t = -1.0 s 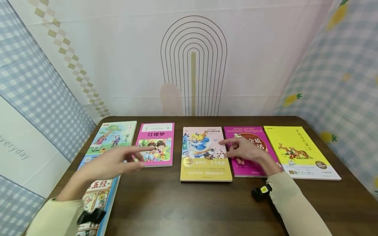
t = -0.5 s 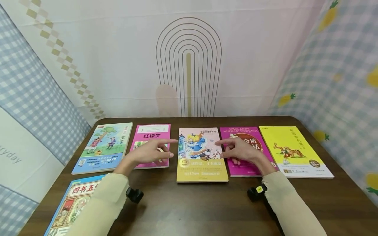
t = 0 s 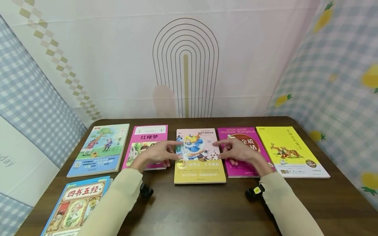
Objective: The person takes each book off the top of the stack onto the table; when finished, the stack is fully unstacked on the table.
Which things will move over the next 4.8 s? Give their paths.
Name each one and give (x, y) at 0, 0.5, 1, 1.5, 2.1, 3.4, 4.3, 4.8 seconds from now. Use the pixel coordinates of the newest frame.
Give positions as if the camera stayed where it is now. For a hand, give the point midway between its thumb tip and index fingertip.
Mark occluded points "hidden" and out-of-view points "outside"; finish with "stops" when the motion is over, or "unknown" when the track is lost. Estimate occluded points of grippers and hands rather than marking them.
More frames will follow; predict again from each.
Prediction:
pink and yellow Alice in Wonderland book: (198, 155) (198, 155) (198, 155) (197, 155) (197, 154) (190, 152) (173, 157) (158, 174)
left hand: (184, 151) (184, 152) (184, 152) (184, 152) (183, 148) (177, 143) (157, 149) (136, 167)

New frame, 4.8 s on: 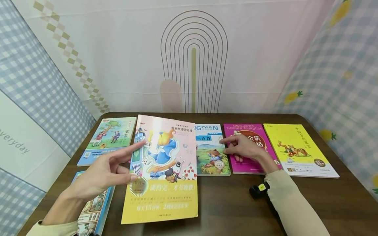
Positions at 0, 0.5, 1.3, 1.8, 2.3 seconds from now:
pink and yellow Alice in Wonderland book: (164, 167) (160, 190) (147, 198) (147, 200) hidden
left hand: (142, 158) (136, 180) (127, 193) (129, 196) unknown

